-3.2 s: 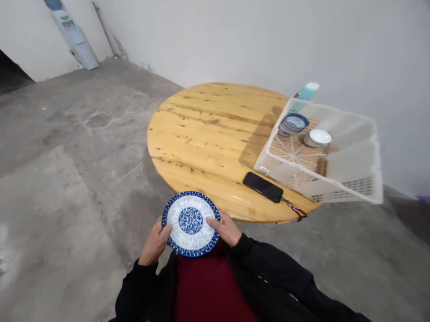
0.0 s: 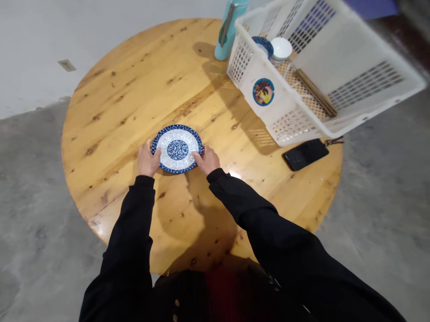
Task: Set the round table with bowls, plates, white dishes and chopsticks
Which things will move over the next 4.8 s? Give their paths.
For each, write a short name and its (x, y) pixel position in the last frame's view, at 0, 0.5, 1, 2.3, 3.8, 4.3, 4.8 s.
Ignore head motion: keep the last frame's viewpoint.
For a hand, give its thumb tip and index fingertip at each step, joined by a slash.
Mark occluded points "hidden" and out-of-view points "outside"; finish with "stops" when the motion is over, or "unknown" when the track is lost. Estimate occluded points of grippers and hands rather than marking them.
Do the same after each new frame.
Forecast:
blue-and-white patterned plate: hidden (178, 141) (219, 175) (244, 206) (244, 206) (244, 205) (248, 205)
right hand: (194, 152)/(199, 148) (200, 148)/(201, 142) (246, 190)/(242, 183) (287, 246)/(279, 241) (263, 228)/(259, 231) (264, 229)/(260, 230) (266, 231)/(262, 231)

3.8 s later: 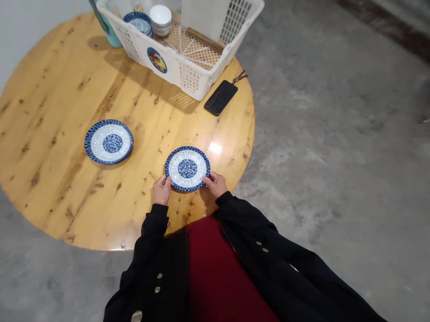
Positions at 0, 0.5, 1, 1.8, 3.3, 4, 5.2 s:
right hand: (202, 177)/(205, 181) (202, 177)/(204, 180) (202, 177)/(206, 180) (202, 178)/(205, 182) (212, 260)/(211, 258) (166, 273)/(166, 273) (190, 191)/(187, 193)

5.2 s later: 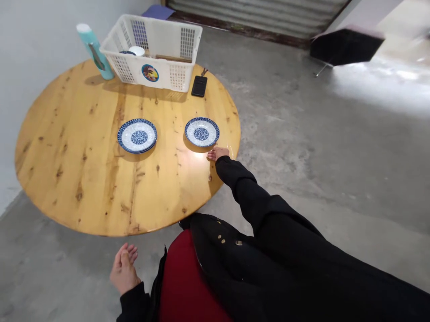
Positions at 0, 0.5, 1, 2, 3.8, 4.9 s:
blue-and-white patterned plate: hidden hidden hidden hidden (139, 136) (150, 184)
left hand: (127, 249)/(127, 246) (120, 231)/(122, 231) (111, 216)/(113, 217) (120, 197)/(123, 198) unknown

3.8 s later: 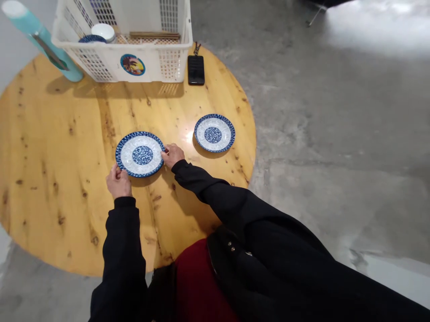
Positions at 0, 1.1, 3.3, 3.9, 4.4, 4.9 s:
blue-and-white patterned plate: (140, 154) (170, 210) (167, 205) stops
right hand: (161, 152)/(162, 154) (189, 217)/(189, 213) (186, 212)/(187, 208) (201, 247)/(202, 243) (208, 259)/(208, 253) (227, 278)/(224, 268)

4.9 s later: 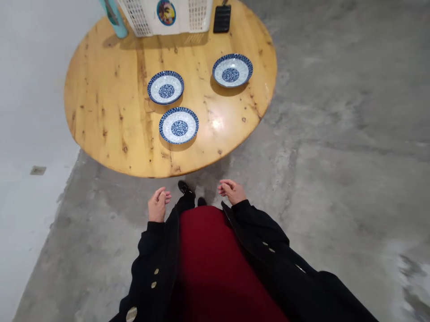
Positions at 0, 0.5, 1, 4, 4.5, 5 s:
blue-and-white patterned plate: hidden hidden hidden (123, 109) (114, 126) (119, 121)
left hand: (165, 191)/(165, 190) (167, 200)/(167, 197) (110, 213)/(113, 209) (102, 101)/(108, 92) (97, 114)/(105, 109) (102, 111)/(110, 103)
right hand: (220, 184)/(220, 183) (218, 193)/(216, 192) (163, 198)/(160, 197) (124, 116)/(127, 114) (110, 136)/(112, 135) (114, 132)/(114, 132)

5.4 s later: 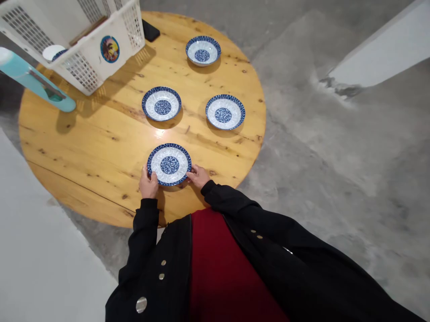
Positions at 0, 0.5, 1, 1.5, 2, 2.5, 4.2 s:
left hand: (154, 172)/(150, 162) (155, 175)/(151, 166) (140, 194)/(139, 190) (150, 226)/(150, 220) (180, 251)/(177, 245) (163, 252)/(162, 244) (153, 167)/(150, 169)
right hand: (186, 173)/(185, 171) (182, 174)/(183, 171) (200, 191)/(201, 188) (215, 195)/(214, 192) (224, 215)/(221, 211) (208, 217)/(206, 215) (176, 176)/(177, 181)

